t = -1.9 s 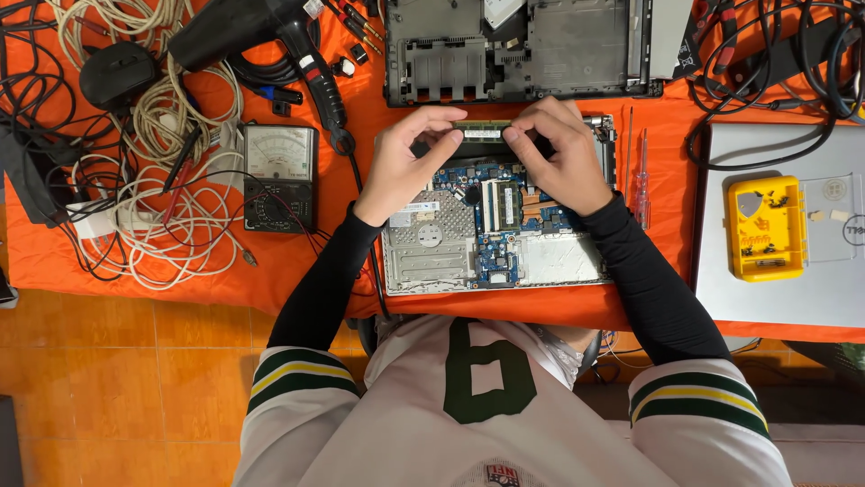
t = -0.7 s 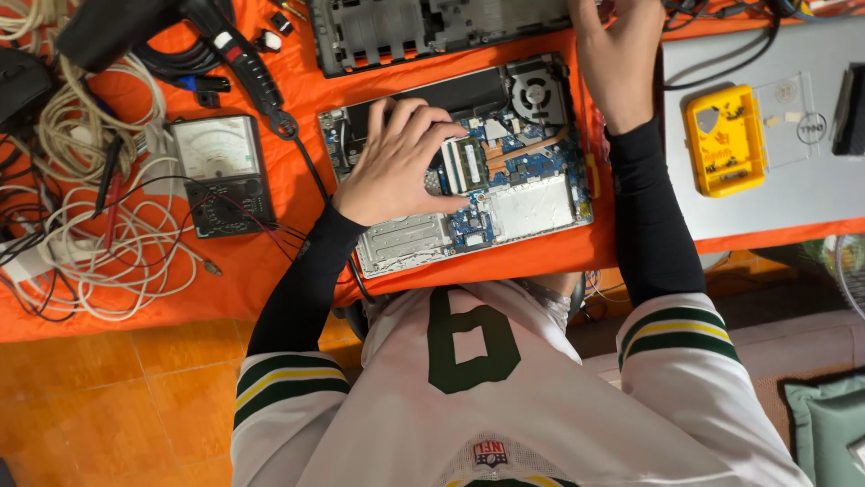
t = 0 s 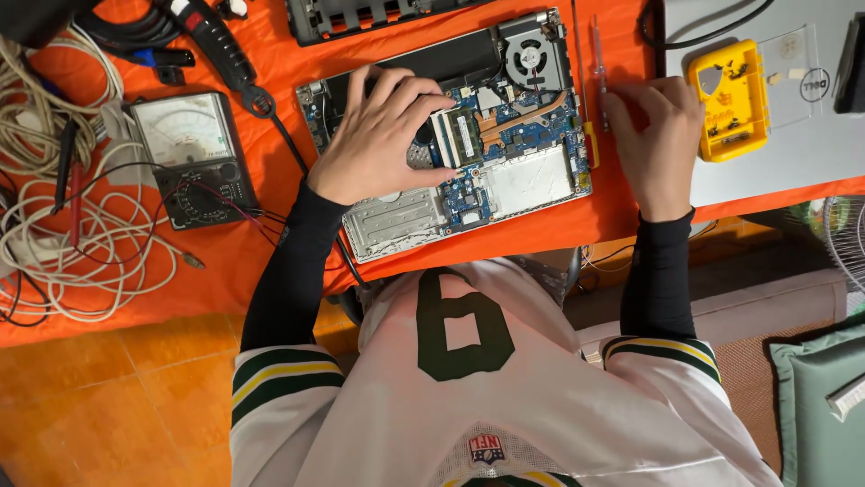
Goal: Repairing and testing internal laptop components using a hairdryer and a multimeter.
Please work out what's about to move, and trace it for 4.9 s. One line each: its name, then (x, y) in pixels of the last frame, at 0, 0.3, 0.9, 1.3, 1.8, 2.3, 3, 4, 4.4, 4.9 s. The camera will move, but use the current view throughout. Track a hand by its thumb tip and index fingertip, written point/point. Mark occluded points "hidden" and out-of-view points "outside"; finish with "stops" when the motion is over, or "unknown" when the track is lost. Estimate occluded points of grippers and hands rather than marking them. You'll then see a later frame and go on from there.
green RAM module: (465, 137) (465, 137) (465, 137) (465, 137) (465, 137) (465, 137) (465, 137) (462, 113) (450, 61) (450, 44)
clear red tester screwdriver: (600, 77) (620, 71) (504, 173) (504, 175) (502, 178) (501, 177) (503, 177) (583, 111) (587, 108) (591, 104)
left hand: (451, 179)/(443, 105) (450, 183)/(442, 110) (454, 179)/(442, 104) (459, 175)/(443, 111) (459, 175)/(440, 111) (458, 174)/(440, 111) (461, 173)/(441, 107) (464, 152)/(458, 76) (443, 109)/(436, 7) (416, 70)/(429, 40)
right hand: (613, 107)/(622, 95) (631, 103)/(631, 96) (520, 185)/(520, 167) (517, 190)/(519, 174) (515, 192)/(516, 174) (513, 191)/(511, 174) (514, 190)/(513, 174) (577, 91)/(579, 73) (482, 34)/(473, 40) (491, 42)/(484, 50)

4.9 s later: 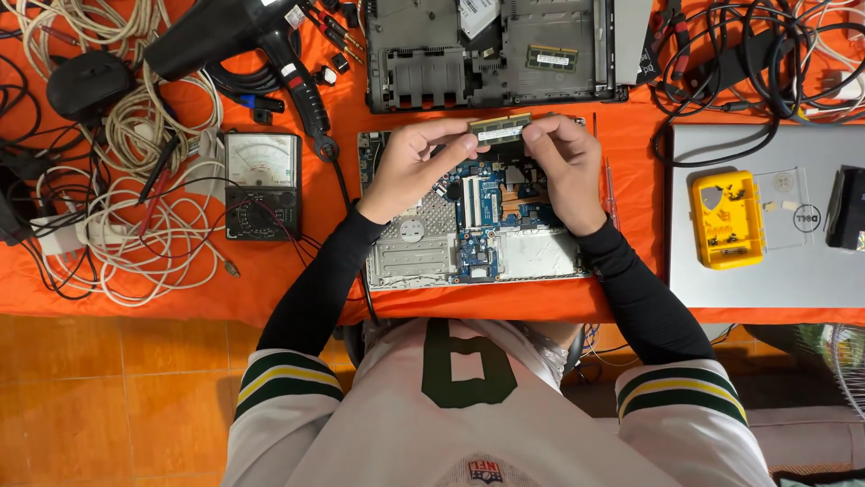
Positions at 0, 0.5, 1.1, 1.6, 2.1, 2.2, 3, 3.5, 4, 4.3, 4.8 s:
green RAM module: (500, 130) (497, 132) (495, 135) (491, 135) (489, 137) (488, 137) (494, 138) (497, 139) (487, 140) stops
right hand: (531, 133)/(525, 139) (531, 139)/(520, 143) (525, 144)/(517, 143) (519, 146)/(514, 145) (520, 146)/(513, 144) (518, 148)/(512, 145) (520, 144)/(517, 140) (515, 147)/(517, 144) (508, 153)/(504, 140) (506, 156)/(502, 148) (506, 158)/(501, 147)

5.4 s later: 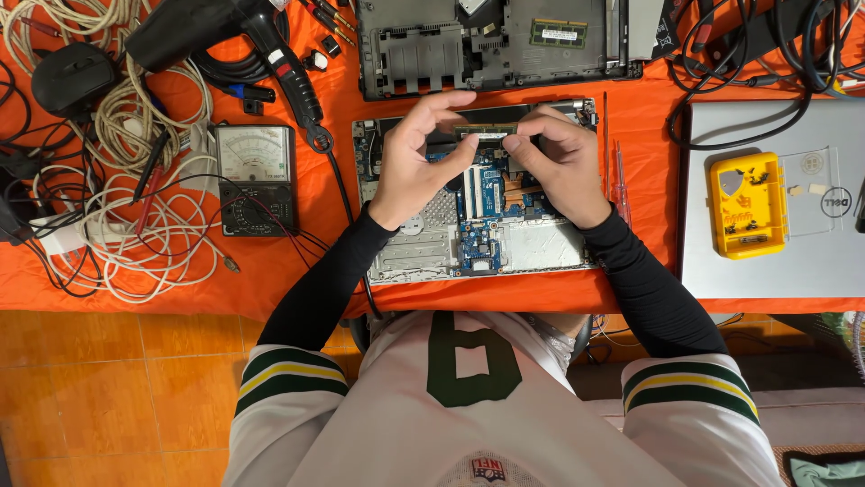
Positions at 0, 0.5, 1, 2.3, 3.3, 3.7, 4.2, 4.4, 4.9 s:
green RAM module: (487, 133) (482, 133) (484, 125) (463, 110) (433, 131) (447, 138) stops
red multimeter probe: (149, 198) (149, 198) (149, 198) (149, 198) (149, 198) (149, 198) (90, 187) (54, 180) (348, 123)
black multimeter probe: (151, 162) (151, 162) (151, 162) (151, 162) (151, 162) (151, 162) (123, 156) (90, 143) (390, 92)
left hand: (475, 142)/(471, 97) (479, 147)/(478, 128) (476, 141)/(478, 107) (449, 122)/(451, 101) (414, 128)/(407, 107) (116, 216)/(71, 179) (113, 182)/(98, 183) (82, 172)/(63, 168) (366, 123)/(358, 110)
right hand: (508, 144)/(508, 140) (507, 147)/(504, 141) (507, 141)/(509, 137) (512, 138)/(515, 119) (510, 119)/(505, 108) (506, 113)/(499, 104) (505, 108)/(497, 103) (496, 101)/(487, 95) (385, 113)/(367, 64)

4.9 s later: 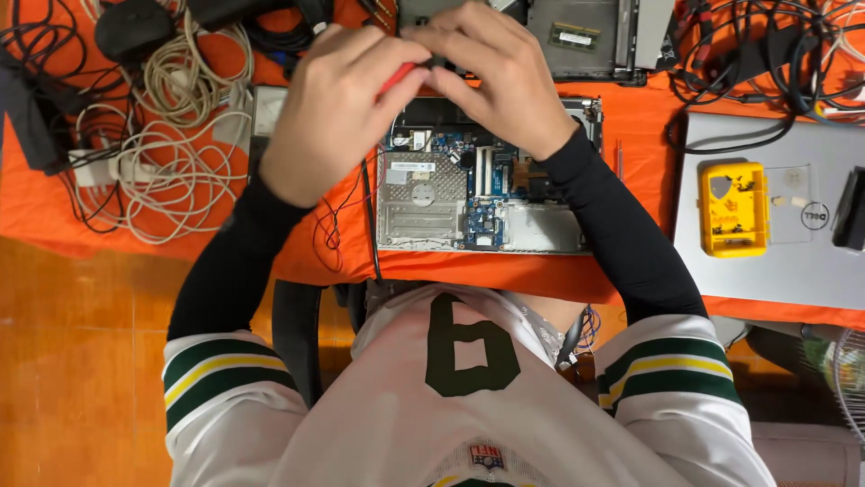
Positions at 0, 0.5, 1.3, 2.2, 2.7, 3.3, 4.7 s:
red multimeter probe: (399, 76) (488, 118) (435, 77) (448, 105) (457, 108) stops
black multimeter probe: (435, 61) (514, 120) (546, 108) (540, 140) (538, 141) (537, 142) (532, 148)
left hand: (415, 77)/(411, 62) (491, 129)/(513, 104) (442, 81)/(444, 75) (458, 107)/(453, 100) (461, 113)/(459, 108) stops
right hand: (429, 77)/(423, 30) (502, 118)/(497, 91) (554, 115)/(543, 96) (521, 132)/(515, 133) (512, 134)/(507, 135) (509, 134)/(504, 132) (504, 142)/(501, 136)

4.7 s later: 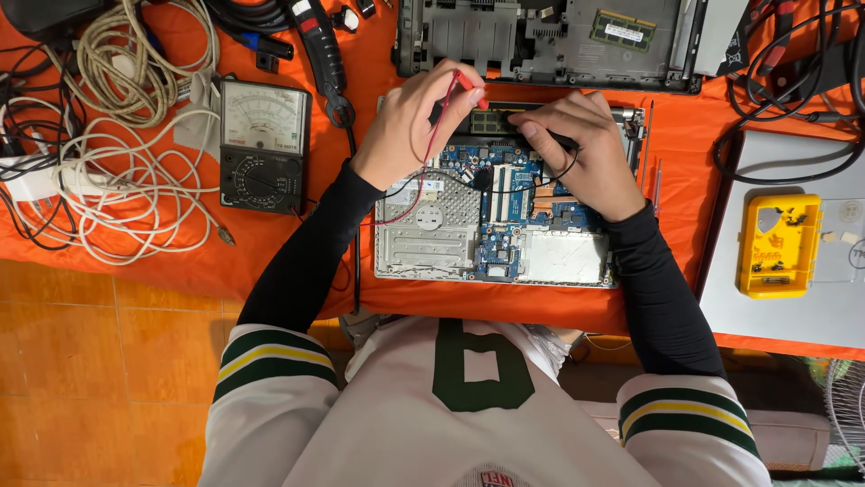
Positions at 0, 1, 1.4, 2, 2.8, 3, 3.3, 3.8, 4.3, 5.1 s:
black multimeter probe: (556, 137) (565, 132) (579, 133) (586, 133) (582, 134) (583, 135) (585, 133) (580, 135) (575, 141) (560, 146)
right hand: (522, 131)/(519, 119) (539, 118)/(531, 119) (550, 115)/(540, 120) (562, 115)/(547, 120) (561, 114)/(548, 120) (561, 114)/(547, 120) (562, 116)/(548, 122) (560, 115)/(546, 122) (550, 121)/(538, 124) (525, 137)/(518, 130)

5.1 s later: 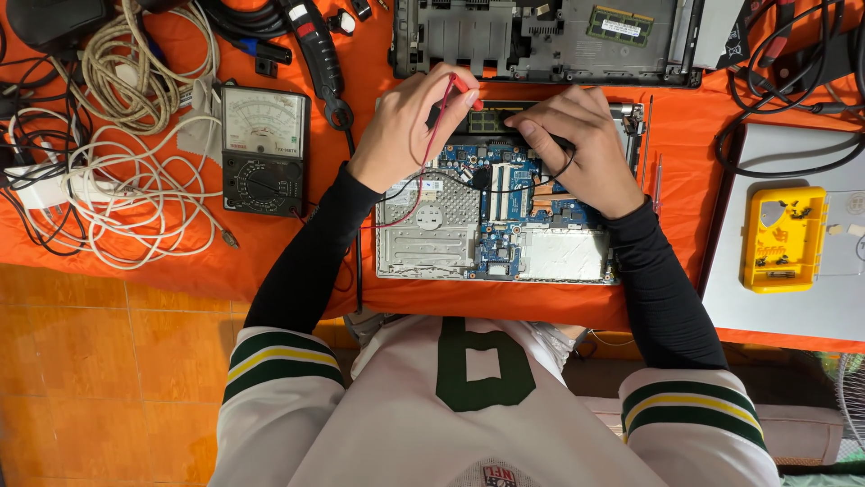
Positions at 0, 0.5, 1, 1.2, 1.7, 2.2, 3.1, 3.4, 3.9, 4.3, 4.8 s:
red multimeter probe: (466, 91) (468, 91) (467, 92) (463, 90) (464, 90) (460, 94) (468, 107) stops
left hand: (471, 97)/(469, 84) (473, 98)/(472, 85) (474, 99)/(469, 86) (470, 101)/(464, 89) (466, 102)/(461, 87) (469, 107)/(464, 91) (477, 118)/(476, 101) (480, 113)/(476, 99) stops

